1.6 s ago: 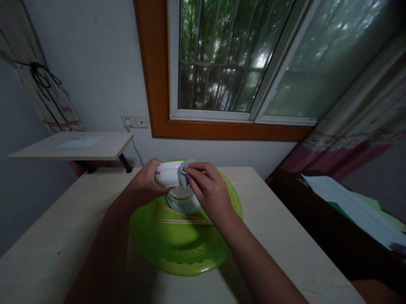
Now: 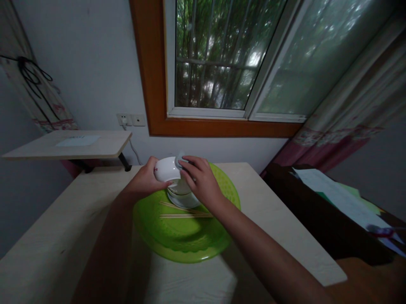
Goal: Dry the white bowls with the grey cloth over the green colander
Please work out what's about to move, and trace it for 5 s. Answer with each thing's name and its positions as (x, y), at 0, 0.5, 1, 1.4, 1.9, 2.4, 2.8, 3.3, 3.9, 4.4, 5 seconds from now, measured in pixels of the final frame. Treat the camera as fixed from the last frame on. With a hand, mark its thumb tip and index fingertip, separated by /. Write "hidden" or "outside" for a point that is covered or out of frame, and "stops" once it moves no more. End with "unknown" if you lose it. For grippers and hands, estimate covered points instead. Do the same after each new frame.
grey cloth: (180, 160) (181, 165) (179, 163) (186, 176) (184, 168) (191, 173) (196, 172) (190, 177) (179, 168) (179, 173) (180, 176)
left hand: (172, 183)/(161, 168) (173, 181)/(161, 169) (174, 183)/(162, 170) (172, 182)/(159, 170) (171, 181)/(159, 168) (171, 172)/(164, 165) (168, 169)/(172, 157) (160, 165)/(159, 150) (162, 170)/(161, 152) (160, 168)/(159, 152) (162, 168)/(157, 151)
right hand: (183, 172)/(177, 162) (175, 184)/(166, 168) (178, 180)/(172, 164) (186, 173)/(185, 161) (178, 180)/(179, 160) (180, 178)/(188, 159) (189, 169)/(188, 162) (193, 170)/(189, 163) (180, 176)/(174, 169) (179, 186)/(172, 169) (180, 182)/(175, 167)

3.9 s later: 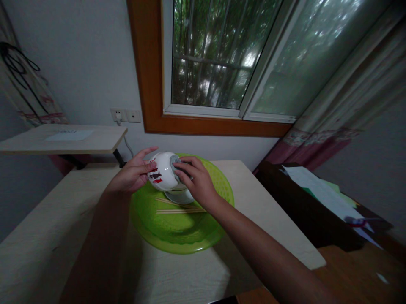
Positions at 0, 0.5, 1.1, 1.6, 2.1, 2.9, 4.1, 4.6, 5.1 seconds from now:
white bowl with red and black pattern: (164, 171) (163, 170) (163, 170) (163, 169) (163, 169) (165, 161) (165, 160) (165, 160) (162, 159)
grey cloth: (176, 164) (176, 168) (177, 171) (177, 170) (177, 171) (176, 167) (179, 179) (179, 179) (174, 170)
left hand: (159, 165)/(158, 148) (157, 163)/(155, 148) (159, 163)/(154, 147) (158, 163)/(153, 147) (159, 162)/(152, 147) (156, 156)/(153, 145) (158, 156)/(154, 147) (159, 156)/(154, 148) (153, 155)/(149, 147)
right hand: (177, 172)/(171, 164) (176, 181)/(169, 165) (177, 177)/(172, 163) (180, 172)/(173, 160) (179, 176)/(172, 161) (177, 179)/(171, 168) (171, 173)/(177, 163) stops

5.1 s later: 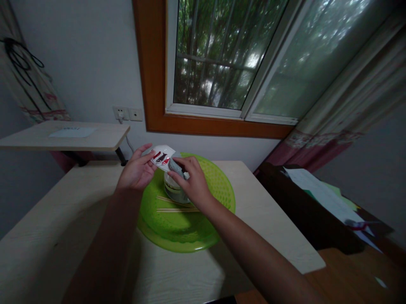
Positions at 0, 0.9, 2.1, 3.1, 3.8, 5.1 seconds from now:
grey cloth: (176, 169) (179, 181) (180, 179) (178, 180) stops
left hand: (155, 153)/(152, 145) (161, 153)/(154, 147) (161, 154)/(154, 151) (161, 156)/(156, 154) stops
right hand: (171, 173)/(172, 161) (176, 168)/(179, 168) (177, 170)/(180, 168) (178, 166)/(179, 166) stops

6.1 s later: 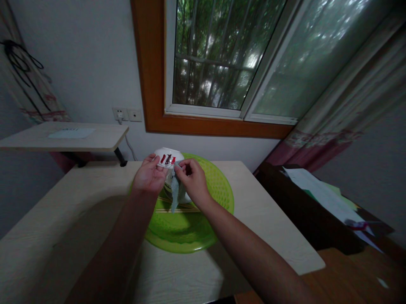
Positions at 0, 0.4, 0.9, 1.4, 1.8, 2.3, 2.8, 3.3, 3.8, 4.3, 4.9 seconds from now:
white bowl with red and black pattern: (169, 159) (172, 159) (172, 163) (169, 162) (167, 159) (168, 160) (166, 158) (167, 161) (170, 164) (170, 167) (170, 170)
grey cloth: (176, 183) (191, 179) (188, 175) (183, 181) (180, 180) (179, 176) (179, 181) (181, 181) (186, 180) (182, 184) (181, 185)
left hand: (160, 159)/(154, 155) (161, 158)/(156, 153) (165, 164)/(160, 142) (164, 169)/(167, 154) (160, 168)/(162, 156) (161, 169)/(163, 159) (160, 167)/(162, 156) (162, 169)/(164, 159) (166, 173)/(167, 164) (166, 176)/(172, 167) (168, 180)/(174, 170)
right hand: (176, 167)/(179, 167) (191, 159)/(191, 160) (187, 160)/(185, 160) (182, 164)/(179, 163) (177, 169)/(174, 168) (179, 167)/(177, 167) (179, 170)/(177, 169) (181, 166)/(180, 166) (186, 163)/(184, 162) stops

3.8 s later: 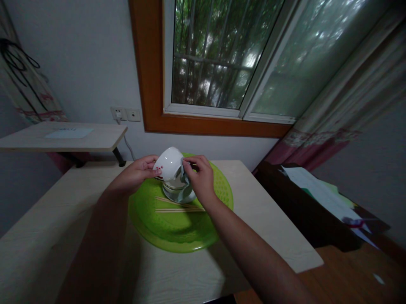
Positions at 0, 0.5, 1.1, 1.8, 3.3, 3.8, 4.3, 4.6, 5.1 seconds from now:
white bowl with red and black pattern: (169, 164) (169, 167) (169, 169) (170, 169) (173, 176) (171, 172) (170, 168) (169, 172) (164, 164)
grey cloth: (185, 180) (181, 184) (180, 184) (187, 180) (190, 172) (188, 170) (184, 168) (174, 168) (184, 170)
left hand: (164, 173)/(166, 164) (165, 176)/(171, 167) (167, 179)/(173, 169) (160, 179)/(167, 169) (174, 177)/(174, 162) (174, 181)/(167, 162) (174, 181)/(166, 163) (173, 182)/(169, 167) (167, 173)/(158, 157)
right hand: (185, 163)/(183, 162) (184, 163)/(182, 163) (184, 164)/(182, 163) (189, 161)/(187, 161) (191, 161)/(190, 160) (191, 160)/(192, 159) (187, 161)/(190, 160) (176, 169)/(175, 169) (187, 162)/(187, 162)

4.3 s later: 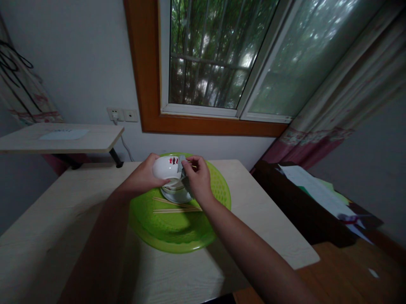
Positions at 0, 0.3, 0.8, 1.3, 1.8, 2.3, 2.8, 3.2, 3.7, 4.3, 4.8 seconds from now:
white bowl with red and black pattern: (168, 168) (167, 172) (162, 164) (165, 170) (159, 161) (163, 169) (156, 157) (160, 167) (155, 158) (160, 169) (156, 158)
grey cloth: (182, 168) (172, 168) (182, 170) (172, 164) (179, 170) (171, 159) (174, 166) (174, 162) (173, 167) (176, 164) (169, 173)
left hand: (172, 181)/(164, 163) (171, 183)/(167, 168) (165, 173)/(155, 157) (172, 182)/(165, 166) (159, 165)/(150, 155) (172, 177)/(163, 163) (153, 160)/(148, 151) (162, 169)/(155, 159) (153, 160)/(150, 150) (161, 172)/(155, 160) (154, 159)/(150, 151)
right hand: (185, 161)/(187, 160) (174, 170)/(173, 169) (184, 162)/(185, 162) (174, 169)/(170, 167) (181, 165)/(180, 163) (175, 170)/(169, 166) (177, 169)/(177, 165) (178, 169)/(174, 163) (173, 174)/(172, 169) (179, 169)/(174, 164) (170, 177)/(168, 175)

